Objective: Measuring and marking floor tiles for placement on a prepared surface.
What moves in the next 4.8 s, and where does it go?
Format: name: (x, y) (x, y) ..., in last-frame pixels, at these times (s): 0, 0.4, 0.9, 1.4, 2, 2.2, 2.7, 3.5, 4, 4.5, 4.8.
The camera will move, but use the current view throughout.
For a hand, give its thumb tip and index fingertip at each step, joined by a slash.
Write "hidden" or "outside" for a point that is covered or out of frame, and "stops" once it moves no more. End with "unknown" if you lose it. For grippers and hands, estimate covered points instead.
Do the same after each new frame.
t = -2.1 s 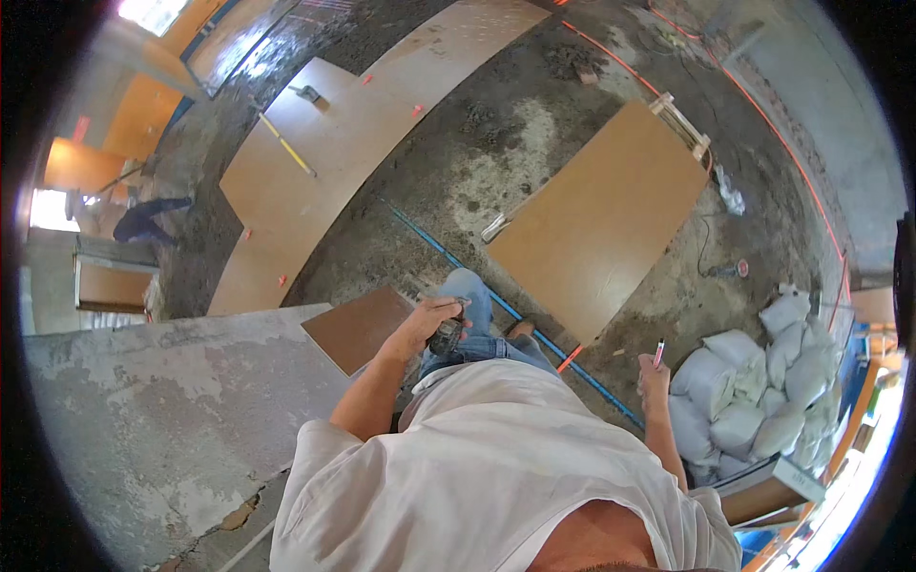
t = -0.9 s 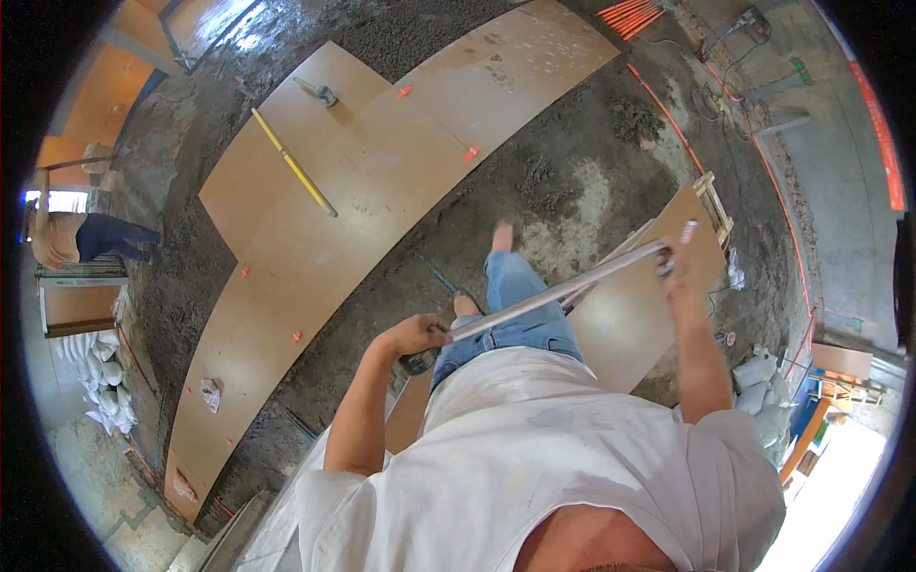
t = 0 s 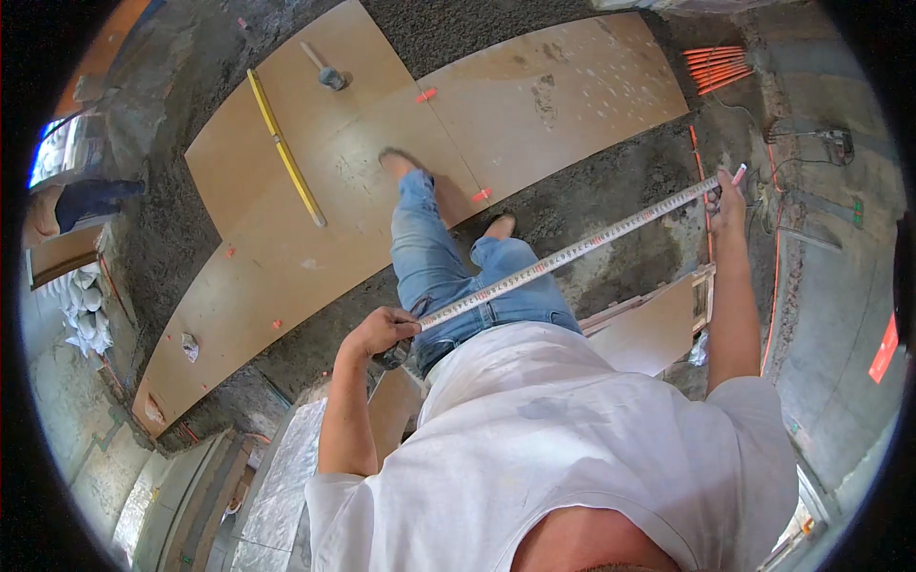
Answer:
tape measure: (392, 352) (344, 236) (336, 143) (382, 118) (357, 105) (350, 110) (367, 105) (372, 102) (375, 110) stops
white marker pen: (731, 183) (700, 84) (542, 34) (469, 59) (554, 22) (543, 25) (504, 33) (494, 46) stops
left hand: (417, 332)/(416, 330) (373, 218)/(375, 222) (366, 135)/(365, 144) (399, 109)/(397, 116) (375, 88)/(372, 96) (368, 94)/(363, 103) (379, 97)/(376, 104) (379, 101)/(376, 109) (386, 98)/(382, 104) stops
right hand: (720, 172)/(718, 168) (685, 78)/(687, 83) (530, 34)/(531, 41) (461, 65)/(461, 70) (543, 21)/(545, 23) (535, 23)/(536, 26) (498, 31)/(500, 39) (487, 49)/(487, 51) stops

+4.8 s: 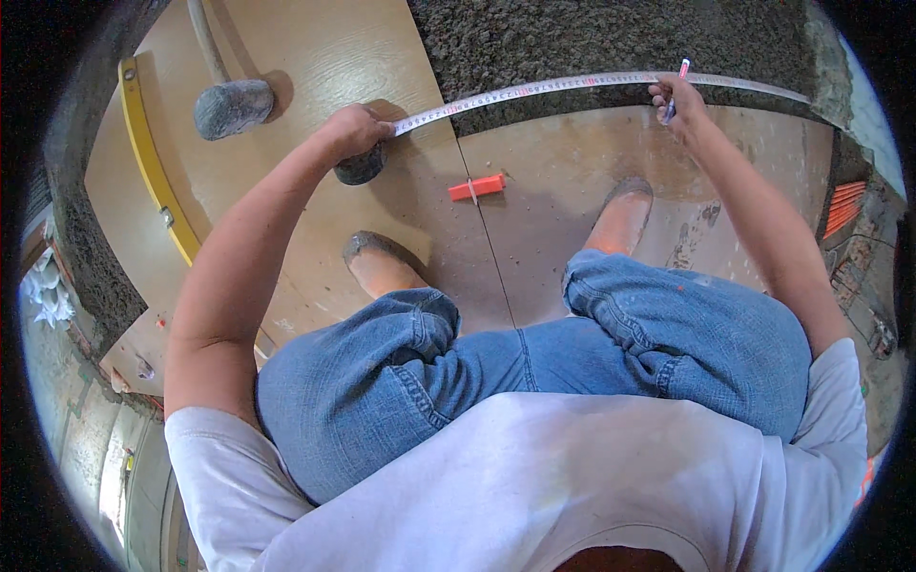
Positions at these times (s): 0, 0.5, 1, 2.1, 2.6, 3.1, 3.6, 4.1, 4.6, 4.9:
tape measure: (359, 164) (360, 164) (356, 167) (300, 75) (288, 16) (291, 13) outside outside outside outside
white marker pen: (677, 87) (677, 88) (675, 83) outside outside outside outside outside stops
left hand: (391, 130)/(378, 132) (392, 132)/(376, 133) (387, 137)/(383, 138) (323, 45)/(325, 51) outside outside outside outside outside outside
right hand: (659, 76)/(657, 81) (659, 76)/(657, 81) (669, 75)/(653, 92) outside outside outside outside outside stops

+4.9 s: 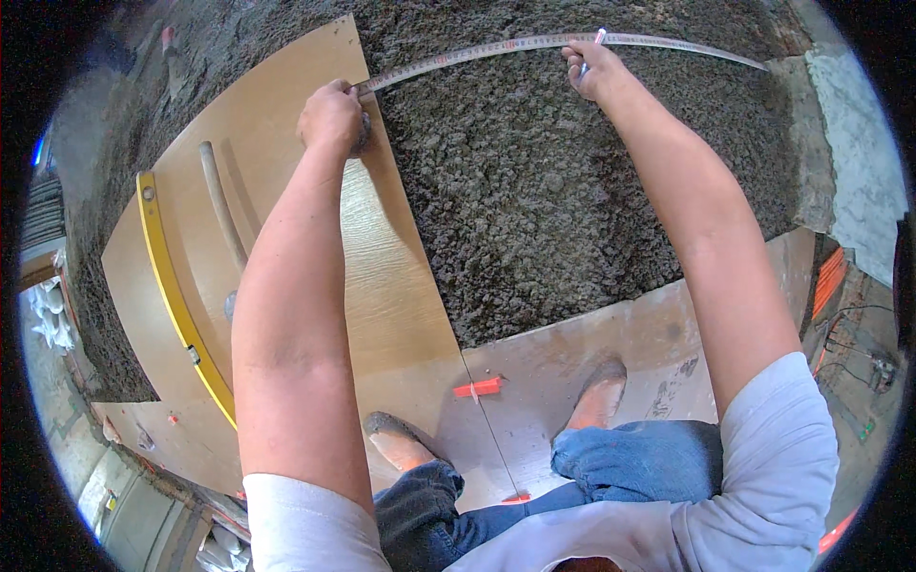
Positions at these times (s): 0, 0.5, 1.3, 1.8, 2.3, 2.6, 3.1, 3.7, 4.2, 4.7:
tape measure: (359, 132) (366, 130) (312, 374) outside hidden hidden outside outside outside outside
white marker pen: (593, 50) (591, 50) (650, 183) outside outside outside outside outside outside outside
left hand: (355, 88)/(350, 91) (370, 83)/(361, 89) (306, 308)/(305, 316) outside unknown
right hand: (573, 40)/(569, 45) (571, 42)/(567, 45) (613, 187)/(609, 201) outside outside outside outside outside outside outside

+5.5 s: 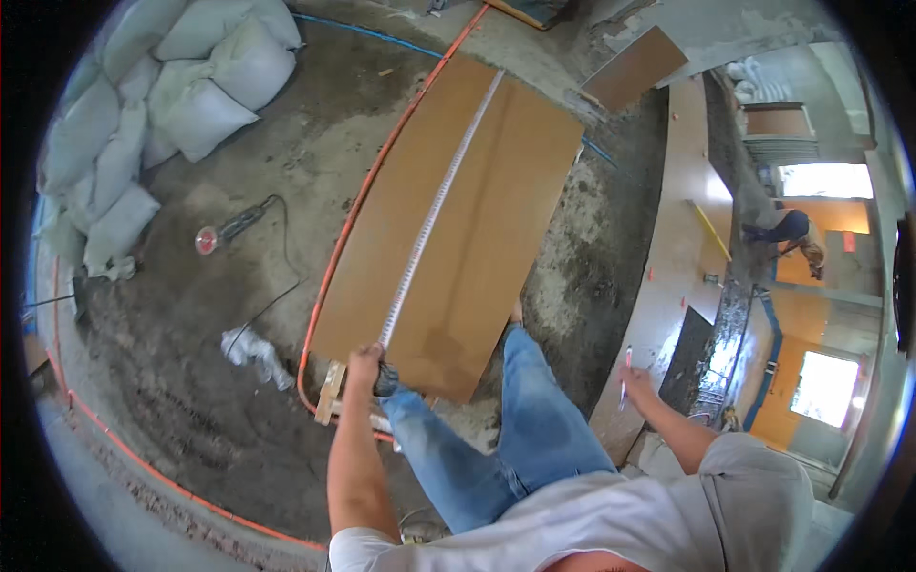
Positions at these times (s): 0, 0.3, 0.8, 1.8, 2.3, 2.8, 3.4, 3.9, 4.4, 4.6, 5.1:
tape measure: (384, 380) (377, 303) (370, 293) (378, 284) (375, 280) (375, 279) (383, 267) (372, 281) (371, 281) (369, 280) (367, 287)
white marker pen: (625, 375) (570, 379) (562, 349) (394, 286) (396, 245) (385, 235) (372, 226) (361, 242) (359, 242) (371, 239) (400, 231)
left hand: (408, 341)/(412, 347) (377, 273)/(380, 282) (367, 267)/(371, 275) (367, 265)/(363, 271) (366, 263)/(361, 270) (366, 265)/(362, 270) (367, 261)/(363, 266) (365, 265)/(358, 270) (365, 265)/(359, 270) (364, 261)/(362, 270) (367, 265)/(367, 273)
right hand: (640, 360)/(635, 379) (569, 371)/(572, 386) (556, 342)/(559, 359) (395, 273)/(392, 282) (391, 264)/(378, 268) (379, 239)/(381, 239) (364, 243)/(370, 242) (361, 248)/(364, 245) (358, 248)/(362, 245) (356, 242)/(361, 242) (392, 220)/(394, 228)

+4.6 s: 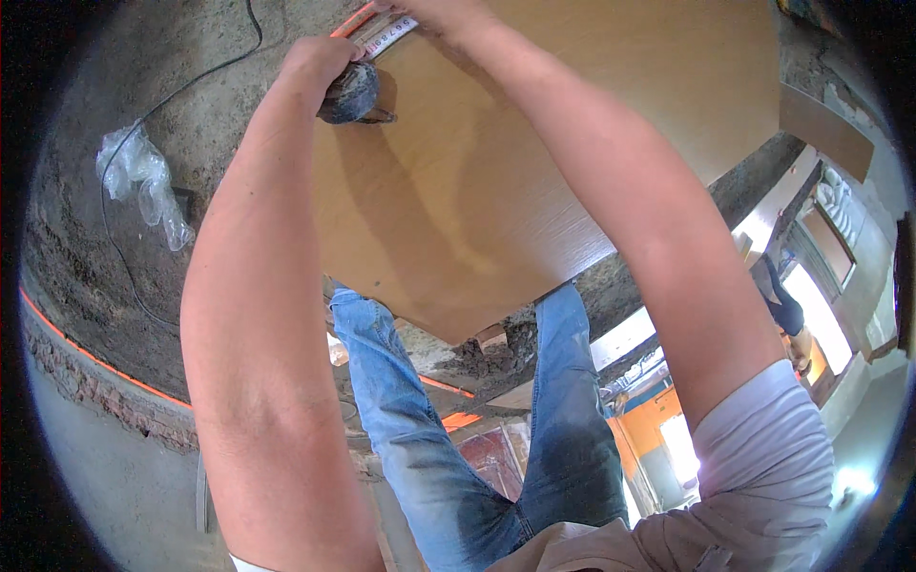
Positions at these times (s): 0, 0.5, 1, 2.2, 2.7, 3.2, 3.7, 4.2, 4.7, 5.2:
tape measure: (349, 93) (339, 110) (369, 253) (226, 269) (228, 262) (226, 260) (222, 256) stops
white marker pen: (405, 8) (486, 25) (653, 20) (395, 54) (375, 56) (402, 94) (424, 60) (397, 69) stops
left hand: (357, 49)/(342, 66) (364, 61)/(353, 79) (397, 191)/(389, 205) (234, 224)/(241, 224) (234, 219)/(236, 222) (227, 220)/(232, 224) (222, 217)/(229, 215) stops
right hand: outside/(381, 4) outside/(473, 12) outside (362, 68)/(364, 73) (345, 76)/(344, 87) (386, 77)/(371, 105) (395, 46)/(390, 46) (374, 62)/(378, 52) stops

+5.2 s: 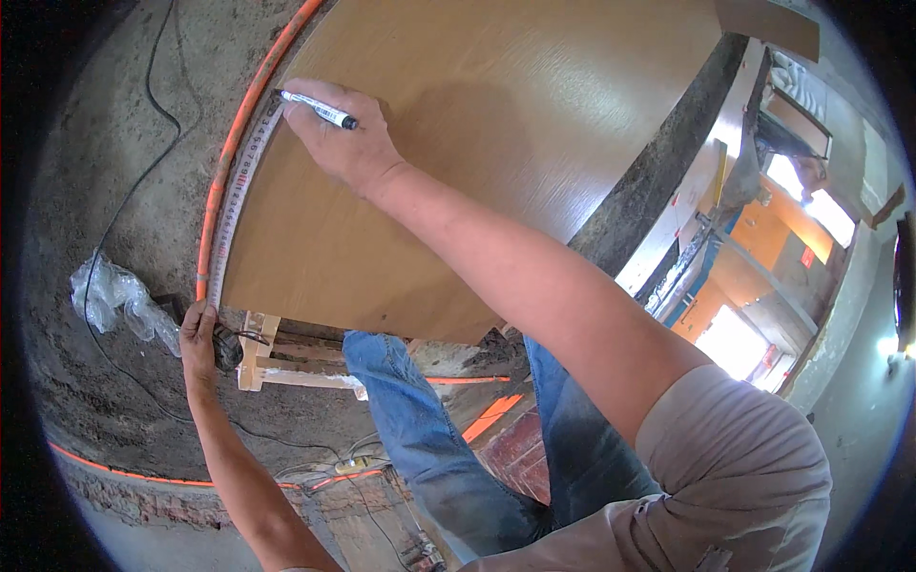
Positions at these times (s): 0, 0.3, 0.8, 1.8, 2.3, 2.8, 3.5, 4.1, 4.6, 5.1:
tape measure: (225, 347) (236, 347) (299, 353) (331, 463) (439, 522) (374, 400) (337, 354) (337, 358) (337, 358) (355, 362)
white marker pen: (319, 109) (337, 114) (436, 158) (578, 370) (661, 326) (591, 306) (522, 224) (484, 200) (484, 202) (503, 213)
left hand: (212, 307)/(218, 302) (222, 310)/(227, 310) (289, 315)/(294, 321) (312, 435)/(316, 437) (412, 512)/(414, 509) (365, 372)/(365, 370) (329, 322)/(331, 323) (326, 325)/(329, 328) (326, 325)/(328, 329) (348, 330)/(350, 330)
right hand: (297, 113)/(296, 95) (309, 120)/(310, 102) (412, 160)/(406, 145) (567, 371)/(560, 356) (652, 324)/(647, 316) (585, 309)/(576, 297) (532, 227)/(517, 210) (486, 210)/(474, 189) (485, 212)/(474, 189) (505, 221)/(497, 207)

